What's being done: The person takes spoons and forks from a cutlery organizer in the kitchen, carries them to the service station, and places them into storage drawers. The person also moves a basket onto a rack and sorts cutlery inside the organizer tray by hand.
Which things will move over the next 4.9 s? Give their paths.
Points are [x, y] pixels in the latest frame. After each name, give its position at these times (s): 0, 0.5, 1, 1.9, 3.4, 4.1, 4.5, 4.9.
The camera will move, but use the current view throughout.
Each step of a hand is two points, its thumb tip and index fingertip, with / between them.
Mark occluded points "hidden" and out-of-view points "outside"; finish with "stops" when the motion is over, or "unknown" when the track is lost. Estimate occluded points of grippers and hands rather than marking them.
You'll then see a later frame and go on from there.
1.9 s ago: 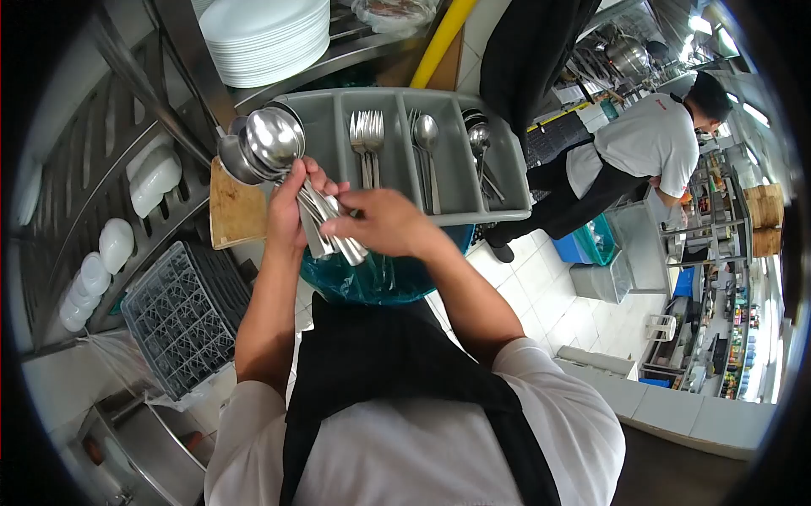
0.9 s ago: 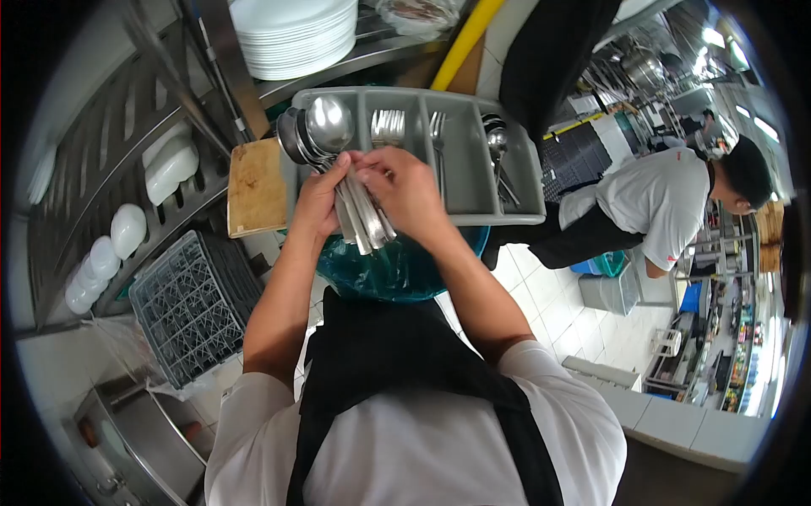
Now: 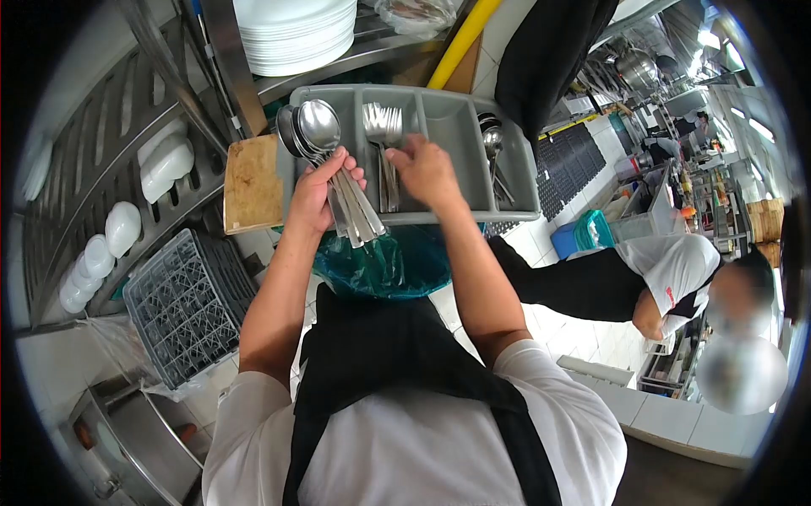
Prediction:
bunch of metal spoons: [329, 164] [330, 169] [332, 169] [436, 233] [589, 341] [617, 373] [632, 371] [629, 394]
bunch of metal forks: [385, 152] [382, 155] [389, 149] [589, 158] [631, 412] [631, 449] [614, 489] outside
dark brown curtain: [669, 473] [669, 473] [669, 473] [669, 473] [669, 473] [677, 473] [636, 500] outside
left hand: [338, 150]/[344, 155] [338, 150]/[344, 157] [342, 149]/[351, 154] [451, 267]/[448, 251] [579, 363]/[577, 357] [609, 386]/[607, 385] [626, 383]/[623, 383] [623, 403]/[620, 403]
right hand: [392, 157]/[410, 148] [376, 165]/[383, 165] [377, 143]/[374, 146] [487, 209]/[478, 187] [574, 387]/[570, 385] [624, 436]/[622, 432] [624, 480]/[623, 476] outside

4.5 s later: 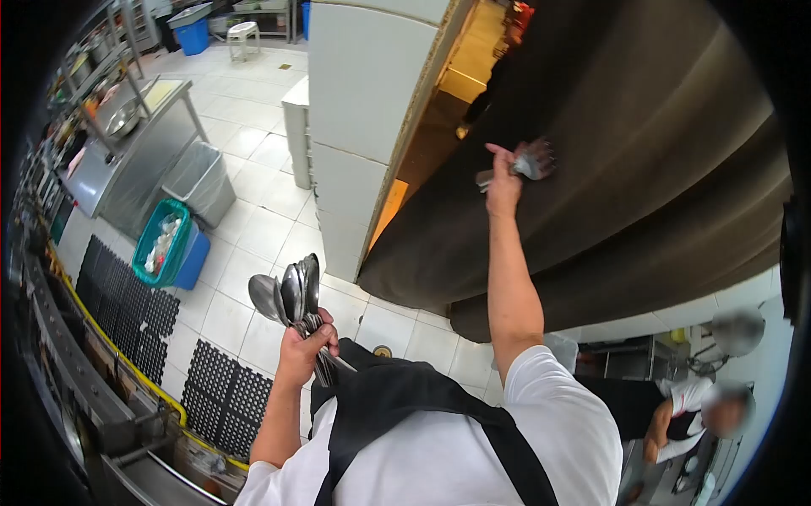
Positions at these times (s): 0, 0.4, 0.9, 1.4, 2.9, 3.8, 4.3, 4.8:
bunch of metal spoons: [302, 316] [339, 270] [414, 244] [427, 247] [495, 160] [560, 162] [558, 158] [524, 146]
bunch of metal forks: [522, 167] [624, 237] [662, 261] [642, 241] [715, 269] [719, 307] [669, 246] [631, 212]
dark brown curtain: [589, 183] [627, 228] [661, 249] [665, 232] [642, 263] [656, 291] [651, 296] [648, 222]
left hand: [331, 325]/[330, 323] [364, 287]/[363, 285] [433, 264]/[430, 261] [450, 266]/[447, 265] [507, 176]/[507, 179] [563, 174]/[562, 176] [562, 168]/[559, 168] [529, 152]/[528, 153]
right hand: [505, 151]/[491, 148] [614, 217]/[601, 208] [657, 238]/[648, 231] [633, 224]/[628, 217] [713, 248]/[713, 246] [711, 291]/[709, 300] [707, 313]/[710, 325] [620, 206]/[618, 206]

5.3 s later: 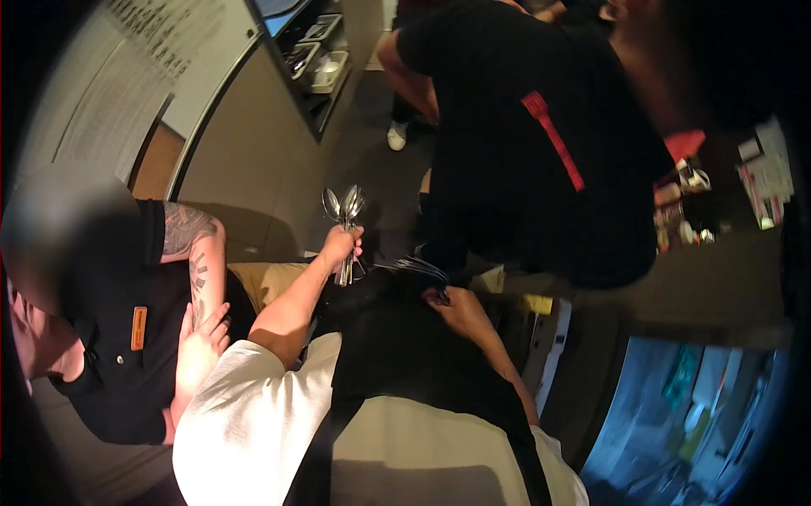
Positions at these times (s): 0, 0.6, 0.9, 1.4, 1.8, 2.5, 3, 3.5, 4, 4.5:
bunch of metal spoons: [345, 225] [325, 165] [311, 125] [300, 80] [307, 55] [325, 35] [320, 36] stops
bunch of metal forks: [421, 273] [396, 149] [389, 108] [338, 65] [351, 38] [372, 69] [359, 74] [358, 75] [357, 73] [365, 45]
left hand: [362, 228]/[359, 235] [336, 165]/[337, 168] [320, 127]/[318, 131] [303, 83]/[300, 86] [305, 58]/[301, 62] [321, 36]/[317, 41] [319, 38]/[314, 44] [314, 43]/[311, 48] [314, 44]/[309, 49] [316, 44]/[316, 47]
right hand: [430, 298]/[436, 300] [389, 167]/[389, 167] [379, 118]/[384, 123] [337, 75]/[341, 78] [344, 46]/[346, 50] [372, 74]/[378, 76] [362, 77]/[367, 78] [361, 79]/[366, 80] [360, 77]/[365, 78] [361, 50]/[367, 56]

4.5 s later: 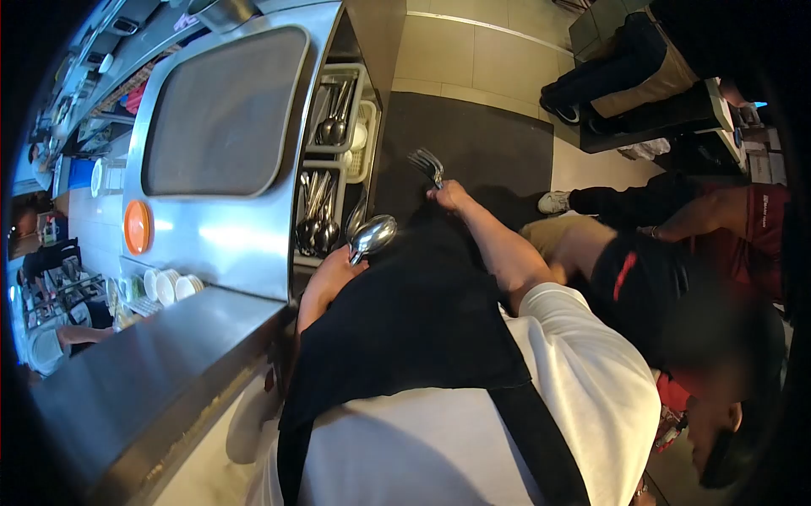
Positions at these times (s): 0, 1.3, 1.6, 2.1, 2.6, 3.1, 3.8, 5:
bunch of metal spoons: [365, 242] [389, 123] [419, 135] [448, 125] [463, 138] [460, 166] [461, 178] [402, 150]
bunch of metal forks: [430, 171] [365, 85] [353, 80] [333, 72] [326, 68] [305, 112] hidden hidden
left hand: [366, 261]/[362, 252] [410, 130]/[404, 139] [443, 132]/[440, 144] [474, 126]/[465, 136] [485, 136]/[477, 144] [465, 148]/[469, 151] [457, 156]/[459, 159] [411, 122]/[404, 136]
right hand: [426, 193]/[435, 195] [315, 95]/[318, 95] [321, 101]/[323, 97] [339, 87]/[343, 83] [328, 78]/[337, 74] [311, 100]/[304, 99] [306, 106]/[301, 105] [408, 153]/[415, 166]

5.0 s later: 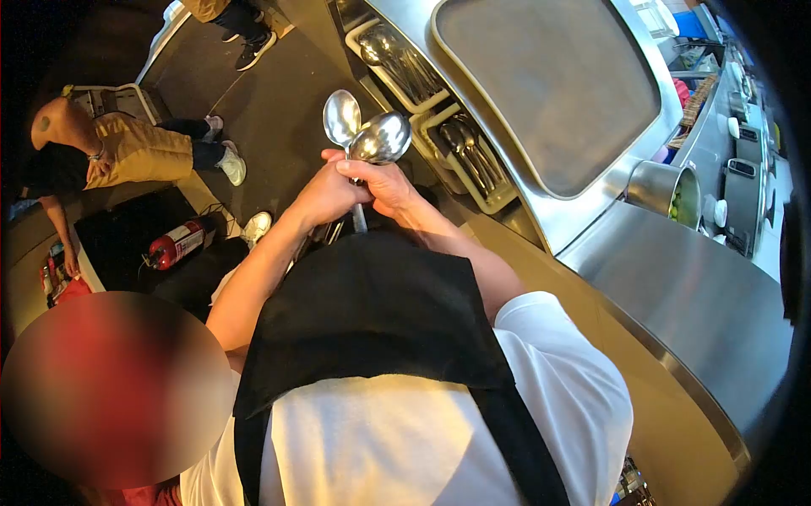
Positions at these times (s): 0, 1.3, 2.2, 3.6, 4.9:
bunch of metal spoons: [357, 158] [466, 147] hidden hidden hidden
left hand: [376, 190]/[372, 174] [287, 218]/[287, 219] [263, 190]/[262, 189] [133, 64]/[134, 73] unknown
right hand: [346, 159]/[334, 158] [473, 151]/[483, 140] [288, 103]/[293, 96] [139, 61]/[145, 56] unknown

